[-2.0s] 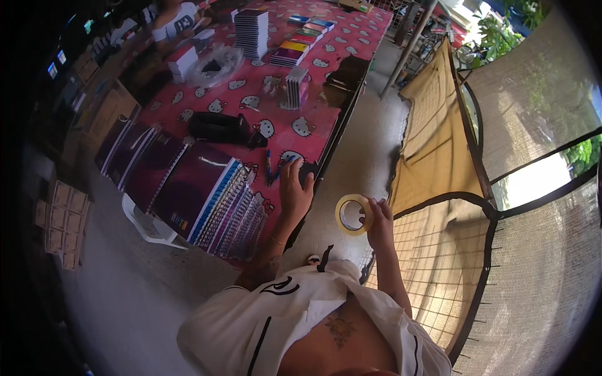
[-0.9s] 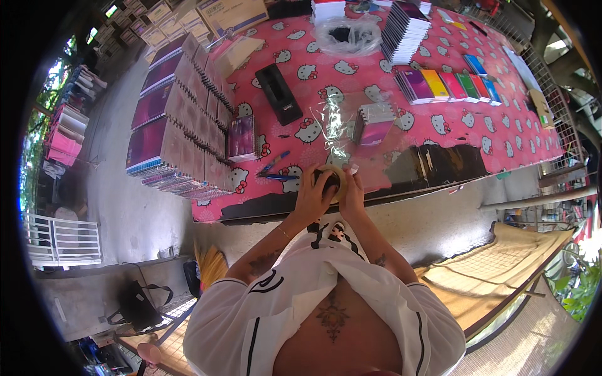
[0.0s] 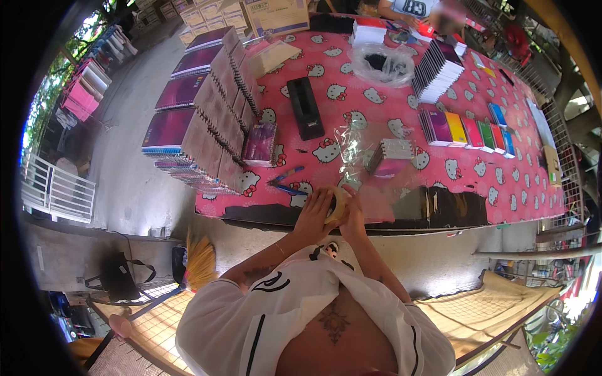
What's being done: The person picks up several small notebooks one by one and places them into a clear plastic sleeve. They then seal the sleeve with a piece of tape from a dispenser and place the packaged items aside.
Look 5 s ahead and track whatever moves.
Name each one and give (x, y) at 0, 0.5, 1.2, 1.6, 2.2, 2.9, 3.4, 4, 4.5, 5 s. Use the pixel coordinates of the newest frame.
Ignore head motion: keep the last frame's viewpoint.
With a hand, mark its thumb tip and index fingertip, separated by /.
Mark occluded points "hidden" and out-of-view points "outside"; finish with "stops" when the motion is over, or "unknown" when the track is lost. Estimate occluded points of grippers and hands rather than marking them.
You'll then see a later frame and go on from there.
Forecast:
roll of clear tape: (336, 206) (302, 86) (302, 90) (305, 98) stops
black tape spool core: (331, 204) (300, 95) hidden hidden hidden hidden hidden hidden hidden hidden
left hand: (339, 222)/(329, 192) (311, 98)/(299, 82) (303, 111)/(300, 101) (317, 139)/(319, 141) (330, 181)/(322, 164) (292, 184)/(269, 168) (218, 227)/(227, 225) (358, 185)/(355, 161) (392, 164)/(391, 134) (384, 165)/(378, 149)
right hand: (347, 194)/(343, 189) (302, 78)/(301, 76) (307, 97)/(308, 95) (324, 153)/(320, 146) (336, 170)/(324, 166) (295, 188)/(269, 188) (257, 250)/(244, 226) (389, 179)/(387, 171) (384, 206)/(373, 204) (400, 171)/(399, 155)

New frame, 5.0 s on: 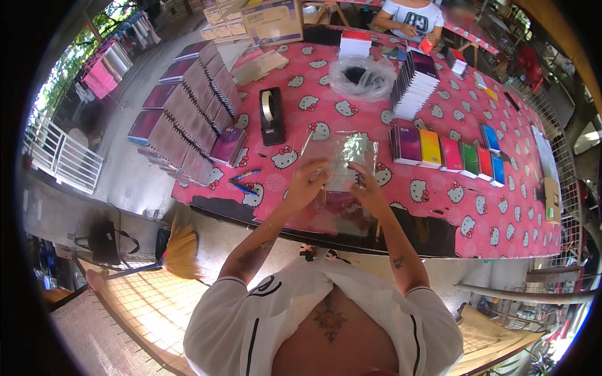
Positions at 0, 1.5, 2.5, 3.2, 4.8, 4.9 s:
plastic-wrapped purple notebook bundle: (339, 179) (341, 190) (342, 192) (336, 186) (259, 140) (229, 135)
left hand: (328, 175)/(327, 159) (331, 172)/(339, 170) (334, 194)/(340, 184) (259, 129)/(249, 123) (271, 164)/(252, 131) (240, 148)/(226, 124)
right hand: (347, 184)/(350, 167) (348, 207)/(347, 182) (347, 192)/(348, 176) (344, 178)/(346, 165) (316, 165)/(323, 150) (322, 176)/(327, 165)

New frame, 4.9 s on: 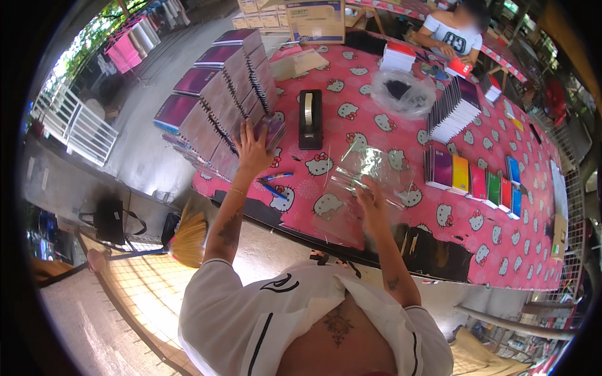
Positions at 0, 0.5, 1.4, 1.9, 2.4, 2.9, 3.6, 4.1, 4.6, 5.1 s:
blue spiral notebook: hidden (522, 203) (506, 246) (514, 245) (514, 245) (514, 245) (514, 245) (514, 245) (514, 245) (495, 250)
red spiral notebook: hidden (511, 195) (516, 246) (523, 254) (523, 254) hidden hidden hidden hidden hidden
pink spiral notebook: hidden (480, 183) (480, 183) (497, 197) (517, 248) (517, 248) hidden hidden hidden hidden
yellow spiral notebook: hidden (464, 175) (464, 175) (483, 181) (529, 250) (529, 250) hidden hidden hidden hidden
green spiral notebook: hidden (495, 190) (495, 190) (495, 190) (497, 191) (480, 240) (482, 247) hidden hidden hidden
pink spiral notebook: hidden hidden hidden (474, 181) (474, 181) (484, 226) (472, 244) hidden hidden hidden
red spiral notebook: hidden hidden (508, 196) (508, 196) (508, 196) (508, 196) (494, 220) (483, 245) (483, 245) hidden
yellow spiral notebook: hidden hidden hidden hidden (474, 179) (474, 179) (480, 187) (467, 244) hidden hidden
purple spiral notebook: hidden (445, 170) (445, 170) (445, 170) (445, 170) (445, 170) (445, 170) (444, 169) (487, 255) (479, 252)
left hand: (276, 149)/(266, 121) (422, 203)/(434, 178) (502, 226)/(503, 219) (454, 189)/(462, 180) (487, 209)/(496, 197) (494, 211)/(494, 202) (480, 196)/(485, 186) (442, 172)/(429, 162) (485, 243)/(493, 237) (459, 261)/(470, 243)
right hand: (361, 191)/(365, 179) (466, 226)/(475, 219) (490, 248)/(491, 240) (487, 209)/(490, 198) (498, 210)/(503, 195) (480, 256)/(481, 249) (498, 231)/(500, 224) (486, 247)/(490, 239) (491, 243)/(486, 239) (481, 245)/(473, 240)

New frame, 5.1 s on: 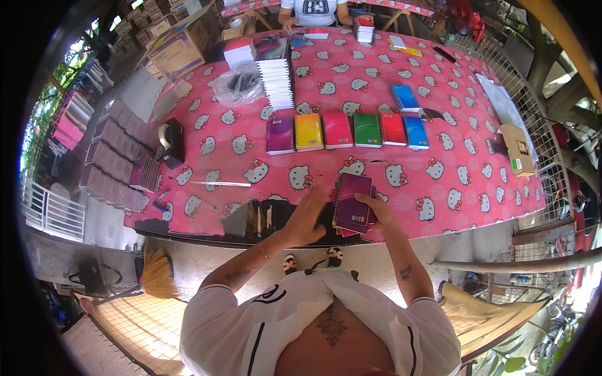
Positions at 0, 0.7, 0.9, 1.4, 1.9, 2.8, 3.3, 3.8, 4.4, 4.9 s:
blue spiral notebook: (357, 194) (296, 217) (299, 217) (314, 209) (245, 201) (222, 174) stops
purple spiral notebook: (353, 202) (304, 186) (305, 193) hidden hidden hidden hidden hidden hidden hidden
clear plastic sleeve: (221, 182) (221, 182) (221, 182) (221, 182) (221, 182) (226, 180) (217, 181) (225, 175) (223, 175) (231, 170)
left hand: (330, 220)/(333, 196) (306, 218)/(300, 177) (310, 218)/(305, 185) (323, 228)/(312, 182) (240, 189)/(238, 189) (204, 180)/(208, 183) (202, 203)/(205, 198) (203, 175)/(205, 180) (203, 174)/(206, 177) (237, 148)/(236, 145)
right hand: (355, 193)/(353, 190) (299, 214)/(330, 181) (296, 215)/(322, 187) (301, 212)/(319, 188) (261, 206)/(267, 191) (243, 194)/(248, 189) (230, 207)/(231, 199) (247, 183)/(250, 181) (215, 199)/(213, 181) (219, 201)/(213, 182)

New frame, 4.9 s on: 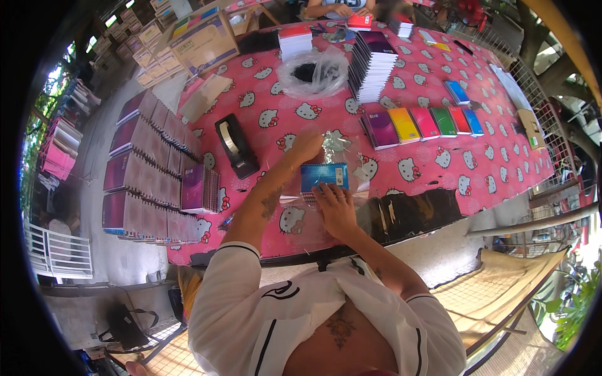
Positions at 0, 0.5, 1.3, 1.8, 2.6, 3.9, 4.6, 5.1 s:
purple spiral notebook: hidden hidden hidden hidden hidden (323, 189) (320, 196) (323, 202)
clear plastic sleeve: (325, 171) (326, 171) (325, 178) (322, 175) (321, 174) (323, 178) (321, 182) (319, 183)
left hand: (320, 147)/(318, 144) (324, 153)/(324, 148) (324, 189)/(324, 178) (276, 188)/(267, 177) (235, 176)/(232, 181) (300, 181)/(297, 169) (236, 171)/(236, 171) (299, 169)/(304, 161)
right hand: (323, 208)/(317, 188) (323, 207)/(317, 187) (329, 203)/(329, 180) (335, 194)/(333, 178) (334, 197)/(332, 181) (344, 152)/(338, 152) (314, 188)/(309, 172) (320, 183)/(319, 161)

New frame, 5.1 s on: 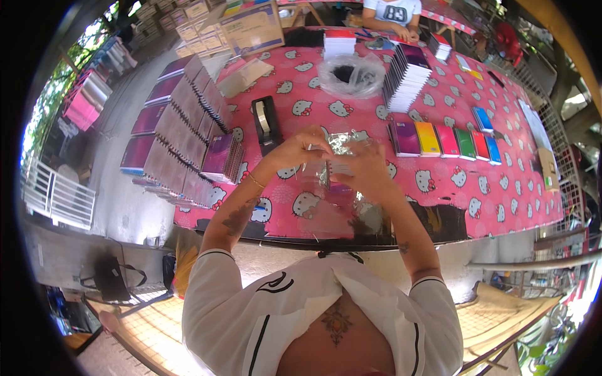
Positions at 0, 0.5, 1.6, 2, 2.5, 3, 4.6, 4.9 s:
clear plastic sleeve: (340, 173) (344, 169) (343, 168) (341, 170) (342, 170) (337, 170) (350, 183) (347, 183)
left hand: (324, 156)/(331, 150) (353, 158)/(357, 144) (342, 161)/(341, 142) (266, 138)/(261, 138) (291, 147)/(288, 144) (334, 160)/(330, 158) (265, 135)/(266, 133) (267, 148)/(268, 148)
right hand: (342, 172)/(345, 152) (348, 189)/(345, 167) (350, 161)/(354, 145) (348, 161)/(353, 150) (350, 161)/(356, 150) (345, 164)/(351, 150) (342, 191)/(343, 176) (342, 190)/(346, 170)

